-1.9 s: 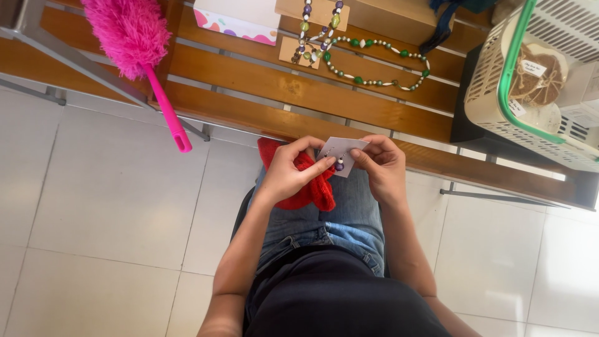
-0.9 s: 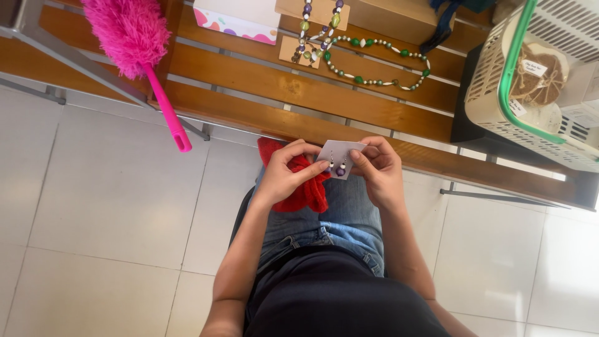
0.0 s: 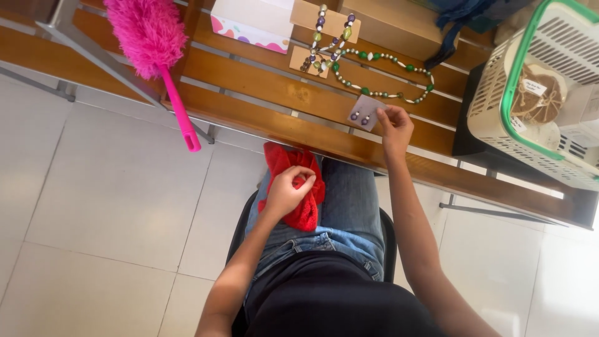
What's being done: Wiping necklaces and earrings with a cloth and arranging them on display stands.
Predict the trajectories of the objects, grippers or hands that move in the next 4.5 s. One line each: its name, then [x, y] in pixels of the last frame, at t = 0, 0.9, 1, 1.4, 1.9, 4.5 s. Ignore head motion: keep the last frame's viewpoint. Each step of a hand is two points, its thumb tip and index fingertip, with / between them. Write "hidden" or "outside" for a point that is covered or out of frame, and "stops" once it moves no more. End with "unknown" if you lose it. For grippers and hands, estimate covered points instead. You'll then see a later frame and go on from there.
white card with purple bead earrings: [366, 112] [340, 99] [341, 98] [343, 103] stops
purple, olive and white bead necklace: [329, 45] [329, 45] [329, 45] [329, 45] [329, 45] [428, 7]
left hand: [313, 179]/[312, 174] [306, 167]/[305, 163] [306, 167]/[305, 163] [307, 168]/[305, 164] [306, 168]/[305, 163] [307, 170]/[300, 166]
right hand: [379, 109]/[383, 108] [347, 98]/[353, 92] [349, 97]/[355, 91] [352, 81]/[358, 73] [326, 62]/[324, 48] outside

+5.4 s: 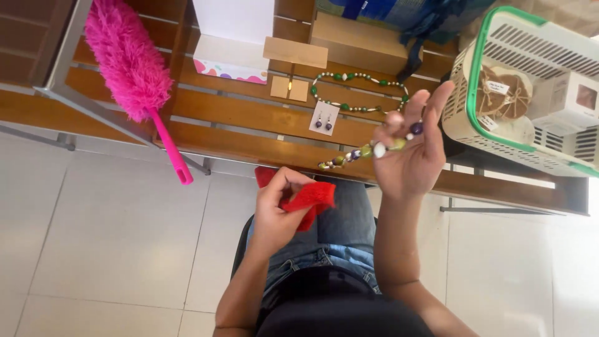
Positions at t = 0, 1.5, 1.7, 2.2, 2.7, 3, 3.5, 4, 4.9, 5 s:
red cleaning cloth: [307, 198] [340, 171] [336, 172] [312, 168] [337, 182] [313, 174] [303, 170] [319, 166] [324, 170] [321, 171]
purple, olive and white bead necklace: [374, 150] [368, 157] [364, 157] [366, 166] [364, 165] [347, 169] [346, 163] [351, 157] [354, 148] [346, 148]
left hand: [316, 195]/[311, 186] [344, 175]/[345, 155] [341, 175]/[338, 156] [314, 169]/[317, 157] [341, 183]/[343, 166] [314, 173]/[316, 151] [297, 164]/[303, 146] [326, 172]/[323, 149] [326, 175]/[325, 171] [320, 173]/[325, 165]
right hand: [436, 118]/[445, 97] [427, 147]/[419, 104] [402, 146]/[400, 100] [399, 143]/[428, 105] [401, 145]/[426, 114] [350, 171]/[363, 154] [341, 168]/[357, 160] [349, 160]/[368, 153] [355, 157]/[387, 119] [342, 166]/[379, 118]

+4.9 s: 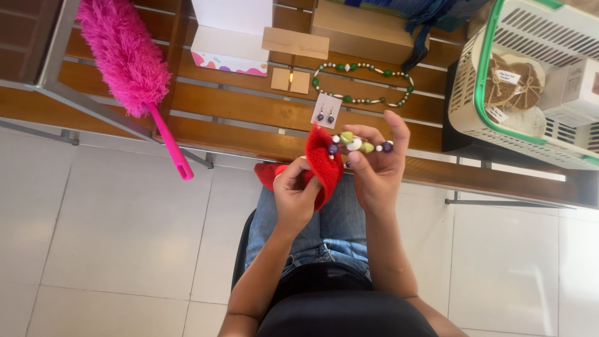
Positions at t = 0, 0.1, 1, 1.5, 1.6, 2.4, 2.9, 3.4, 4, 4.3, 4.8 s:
red cleaning cloth: [322, 167] [319, 168] [327, 157] [326, 149] [302, 152] [309, 169] [310, 195] [335, 178] [341, 183] [331, 180] [326, 184]
purple, olive and white bead necklace: [353, 144] [345, 144] [364, 150] [339, 165] [342, 167] [366, 155] [349, 165] [368, 160] [378, 164] [358, 164] [350, 177]
left hand: [324, 172]/[323, 168] [318, 170]/[324, 162] [313, 161]/[312, 134] [318, 159]/[313, 145] [289, 153]/[290, 136] [279, 166]/[284, 160] [288, 181]/[290, 150] [345, 184]/[338, 165] [343, 186]/[340, 168] [329, 177]/[328, 161] [316, 175]/[318, 169]
right hand: [353, 153]/[388, 113] [339, 163]/[379, 112] [389, 145]/[393, 96] [374, 144]/[360, 101] [386, 141]/[374, 99] [347, 151]/[351, 145] [400, 143]/[374, 120] [397, 159]/[383, 119] [371, 160]/[393, 120] [359, 171]/[390, 118] [375, 178]/[373, 121]

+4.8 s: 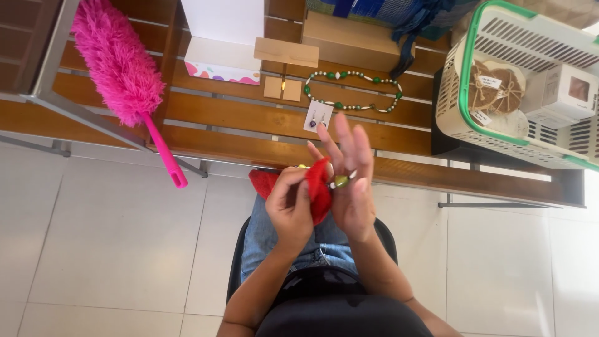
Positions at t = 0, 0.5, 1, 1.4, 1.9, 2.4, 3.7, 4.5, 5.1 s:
red cleaning cloth: [317, 189] [333, 189] [323, 188] [330, 187] [316, 192] [314, 193] [327, 178] [307, 175] [335, 186]
purple, olive and white bead necklace: [340, 181] [368, 172] [346, 177] [361, 173] [337, 173] [352, 184] [363, 171] [342, 178] [373, 173]
left hand: [307, 180]/[309, 174] [344, 197]/[340, 168] [320, 182]/[319, 169] [337, 195]/[331, 165] [319, 185]/[315, 187] [309, 188]/[311, 176] [336, 195]/[334, 173] [293, 179]/[299, 169] [340, 197]/[336, 182]
right hand: [363, 181]/[359, 126] [395, 184]/[384, 129] [382, 175]/[381, 122] [403, 176]/[404, 122] [333, 180]/[352, 132] [380, 182]/[405, 144] [419, 168]/[410, 116] [373, 165]/[396, 129] [423, 163]/[429, 122]

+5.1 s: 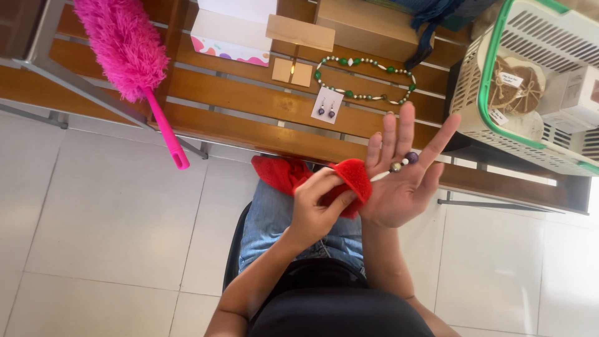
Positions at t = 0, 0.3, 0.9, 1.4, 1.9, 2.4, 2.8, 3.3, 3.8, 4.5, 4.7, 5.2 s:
red cleaning cloth: [349, 182] [338, 179] [345, 177] [330, 174] [326, 173] [339, 179] [333, 176] [306, 166] [335, 188] [311, 164] [323, 169] [330, 178]
purple, olive and white bead necklace: [390, 170] [366, 175] [378, 172] [360, 165] [350, 176] [368, 176] [362, 165] [362, 168] [367, 166] [367, 171] [372, 170] [373, 164]
left hand: [353, 192]/[351, 177] [345, 187]/[342, 180] [344, 194]/[346, 168] [329, 177]/[329, 168] [327, 176]/[324, 167] [345, 190]/[340, 167] [333, 180]/[335, 171] [296, 169]/[298, 156] [331, 185]/[332, 181] [297, 168]/[302, 155] [317, 180]/[326, 169] [335, 178]/[334, 165]
right hand: [446, 164]/[455, 120] [375, 183]/[408, 135] [417, 174]/[436, 122] [383, 164]/[405, 113] [380, 153]/[397, 120] [410, 159]/[425, 126] [389, 154]/[415, 118] [395, 151]/[434, 126] [390, 156]/[423, 125] [401, 162]/[447, 130] [415, 148]/[437, 119] [418, 160]/[448, 133]

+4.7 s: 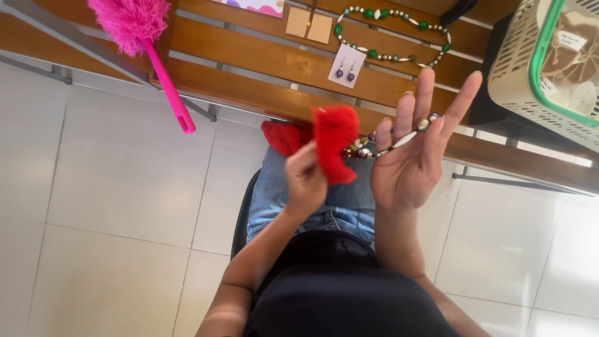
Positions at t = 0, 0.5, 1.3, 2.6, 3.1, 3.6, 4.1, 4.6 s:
red cleaning cloth: [333, 141] [341, 152] [335, 142] [345, 155] [300, 141] [352, 168] [299, 134] [332, 167]
purple, olive and white bead necklace: [388, 145] [391, 139] [386, 151] [387, 147] [384, 153] [396, 155] [396, 163] [409, 170]
left hand: [326, 154]/[336, 142] [346, 153]/[346, 138] [325, 141]/[334, 130] [345, 152]/[341, 141] [292, 135]/[288, 110] [349, 162]/[349, 157] [276, 125]/[287, 110] [363, 176]/[377, 167]
right hand: [444, 123]/[474, 88] [444, 137]/[484, 106] [431, 127]/[453, 93] [406, 169]/[421, 89] [467, 133]/[467, 85] [442, 131]/[441, 90] [502, 149]/[495, 106] [493, 140]/[484, 102]

